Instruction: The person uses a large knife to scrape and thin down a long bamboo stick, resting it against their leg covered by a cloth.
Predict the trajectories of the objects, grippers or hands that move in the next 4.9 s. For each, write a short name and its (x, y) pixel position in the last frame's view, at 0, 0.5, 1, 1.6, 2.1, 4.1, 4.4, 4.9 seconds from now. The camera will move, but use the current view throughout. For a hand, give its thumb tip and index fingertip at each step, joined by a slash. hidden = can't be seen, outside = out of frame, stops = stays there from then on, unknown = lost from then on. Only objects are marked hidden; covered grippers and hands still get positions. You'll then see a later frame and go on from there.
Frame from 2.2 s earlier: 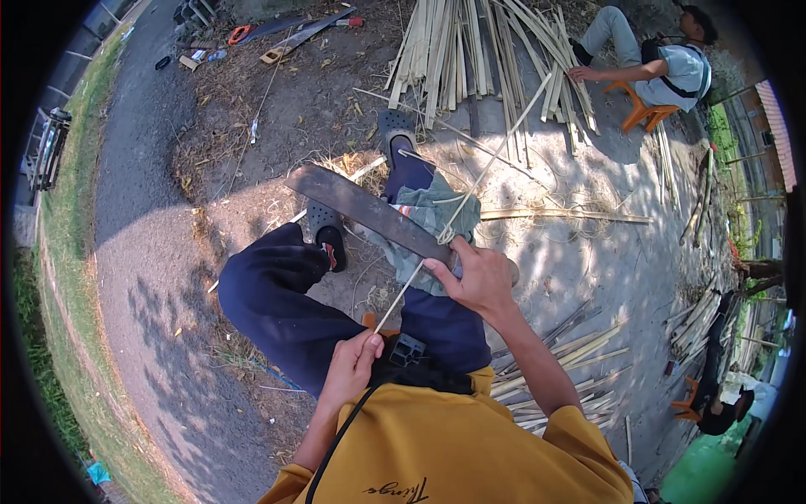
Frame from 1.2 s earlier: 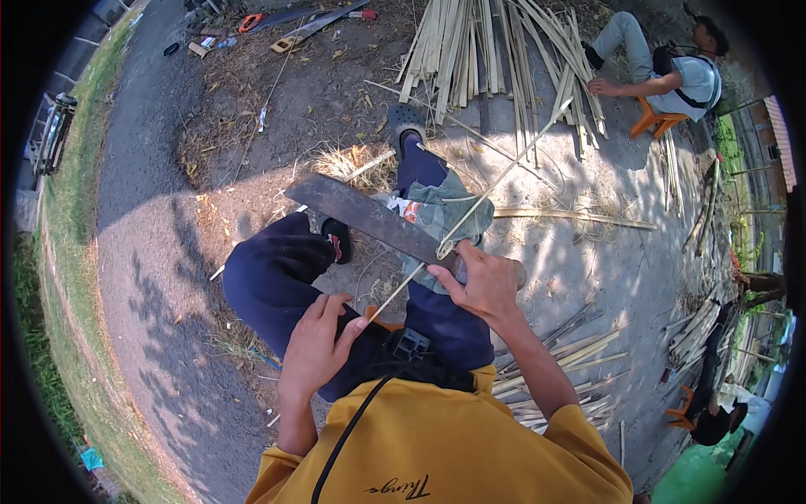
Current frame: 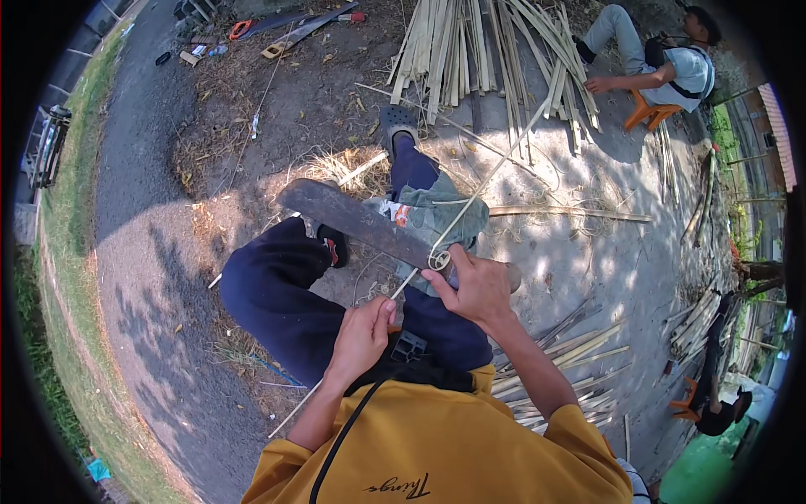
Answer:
large knife: (385, 234) (380, 235) (386, 231) (395, 222) (402, 215) (396, 226) (388, 234) (391, 220)
long thin bamboo stick: (424, 260) (415, 270) (402, 281) (395, 285) (401, 279) (412, 267) (389, 286) (396, 274)
left hand: (396, 294)/(391, 313) (389, 299)/(385, 318) (368, 318)/(365, 335) (366, 310)/(358, 303) (365, 308)/(370, 312) (391, 288)/(393, 295) (390, 286)/(391, 292) (372, 299)/(373, 304)
right hand: (426, 271)/(453, 259) (424, 269)/(449, 256) (429, 265)/(451, 249) stops

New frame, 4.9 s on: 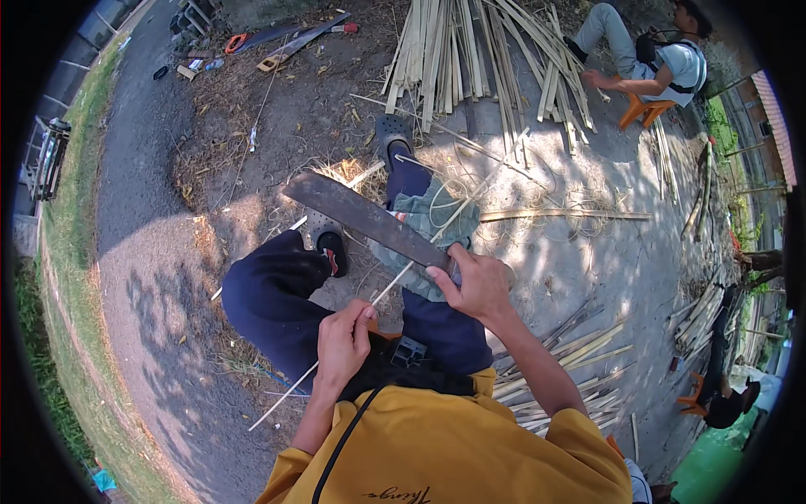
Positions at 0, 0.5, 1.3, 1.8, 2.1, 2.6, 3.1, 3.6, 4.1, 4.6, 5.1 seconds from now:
large knife: (387, 229) (389, 230) (389, 227) (396, 214) (399, 216) (375, 245) (385, 235) (377, 243) (388, 229) (385, 236) (380, 238)
long thin bamboo stick: (393, 282) (381, 303) (369, 301) (366, 309) (374, 308) (412, 275) (411, 275) (403, 286) (393, 306) (382, 321) (372, 325)
left hand: (370, 307)/(371, 312) (351, 326)/(354, 332) (331, 328)/(334, 331) (349, 330)/(342, 319) (364, 316)/(360, 311) (412, 278)/(412, 279) (408, 280)/(406, 289) (400, 291)/(397, 297) (392, 305)/(389, 312) (380, 324)/(377, 330) (374, 325)/(371, 333)

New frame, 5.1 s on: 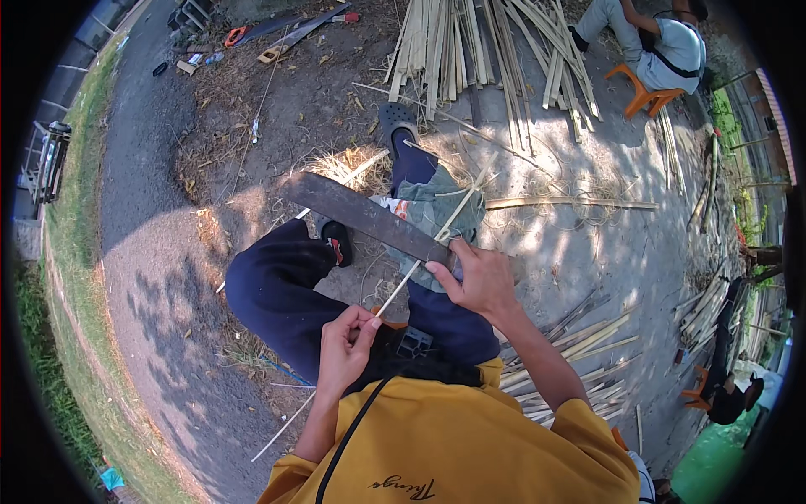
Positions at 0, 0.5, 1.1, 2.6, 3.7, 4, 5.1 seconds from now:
long thin bamboo stick: (378, 315) (381, 311) (366, 319) (383, 305) (405, 271) (408, 265) (419, 262)
left hand: (380, 315)/(377, 323) (374, 317)/(371, 326) (353, 336)/(349, 345) (415, 278)/(409, 273) (411, 269)/(406, 264) (408, 272)/(400, 266) (415, 268)/(422, 276)
right hand: (430, 264)/(453, 251) (428, 264)/(452, 250) (432, 257)/(455, 242) (444, 277)/(465, 254) (437, 279)/(460, 257) (435, 276)/(458, 254) (442, 290)/(468, 267)

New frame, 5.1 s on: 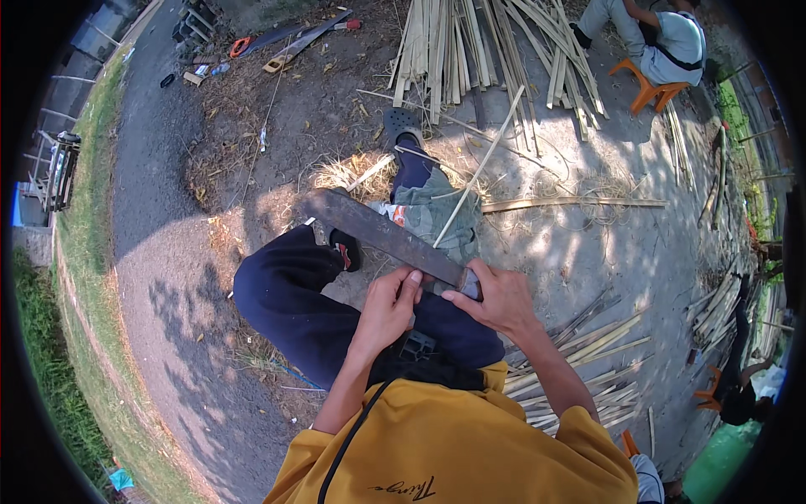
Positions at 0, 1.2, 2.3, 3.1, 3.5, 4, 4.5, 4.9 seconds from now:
long thin bamboo stick: (422, 265) (427, 264) (413, 292) (402, 294) (393, 308) (391, 305) (374, 314) (391, 304)
left hand: (417, 270)/(425, 278) (413, 281)/(415, 300) (398, 313)/(397, 332) (387, 312)/(385, 328) (388, 310)/(386, 325) (369, 329)/(366, 344) (372, 317)/(369, 306) (412, 287)/(410, 307)
right hand: (445, 293)/(471, 269) (443, 277)/(464, 264) (440, 276)/(462, 262) (440, 277)/(464, 261) (433, 281)/(457, 262) (438, 277)/(460, 258) stops

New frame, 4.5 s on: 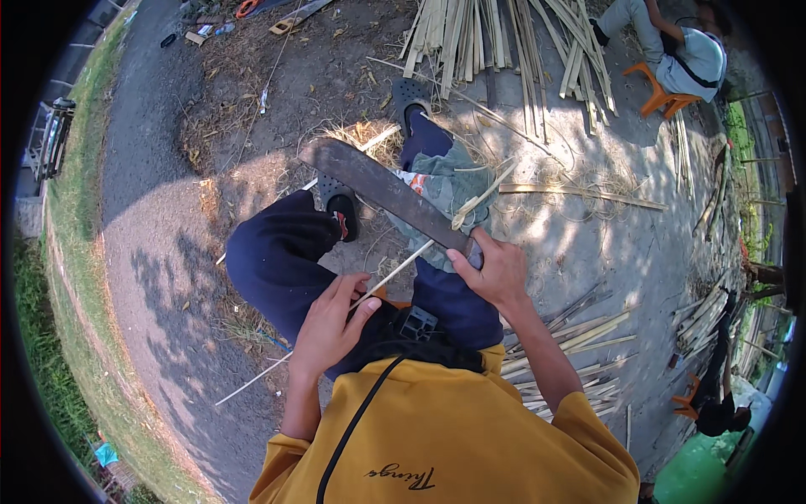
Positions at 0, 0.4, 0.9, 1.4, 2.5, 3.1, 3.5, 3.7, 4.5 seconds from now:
large knife: (403, 202) (407, 204) (388, 215) (387, 213) (400, 191) (393, 196) (400, 189) (405, 185) (393, 175)
long thin bamboo stick: (375, 289) (393, 279) (394, 287) (384, 294) (361, 309) (362, 282) (370, 280) (375, 277) (370, 299)
left hand: (374, 292)/(370, 280) (417, 262)/(412, 283) (411, 273)/(404, 294) (403, 276)/(394, 298) (376, 298)/(369, 314) (389, 255)/(383, 270) (399, 257)/(391, 268) (401, 256)/(392, 265) (383, 290)/(376, 298)

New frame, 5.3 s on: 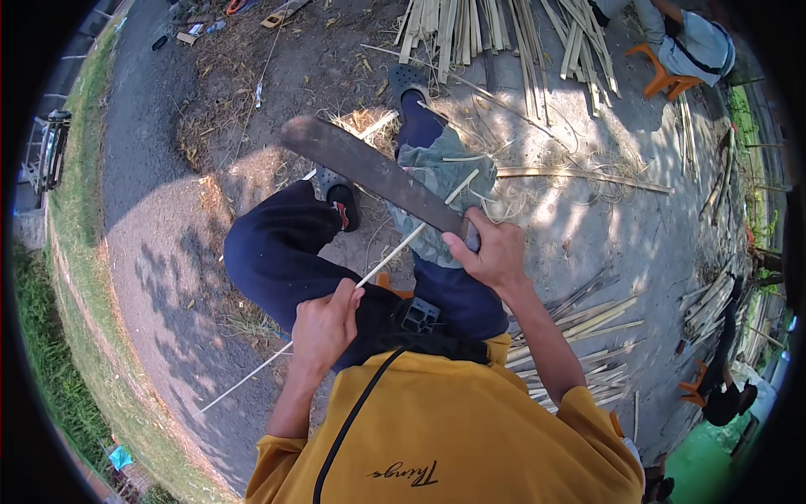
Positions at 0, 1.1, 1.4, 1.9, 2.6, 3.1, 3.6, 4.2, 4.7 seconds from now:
large knife: (390, 181) (454, 153) (592, 152) (566, 150) (492, 155) (416, 190) (412, 186) (404, 206) (396, 210)
long thin bamboo stick: (353, 291) (330, 298) (337, 262) (381, 243) (380, 256) (421, 245) (426, 236) (430, 235) (433, 231)
left hand: (355, 290)/(346, 300) (323, 302)/(318, 313) (351, 249)/(352, 253) (411, 227)/(403, 215) (365, 276)/(368, 281) (427, 237)/(426, 236) (408, 253)/(409, 251) (424, 237)/(426, 241) (424, 236)/(423, 241)
right hand: (447, 232)/(468, 218) (487, 226)/(490, 226) (552, 222)/(541, 222) (530, 228)/(531, 236) (491, 242)/(505, 234) (460, 256)/(479, 233) (452, 251)/(472, 232) (450, 255)/(471, 231) (446, 252)/(469, 233)

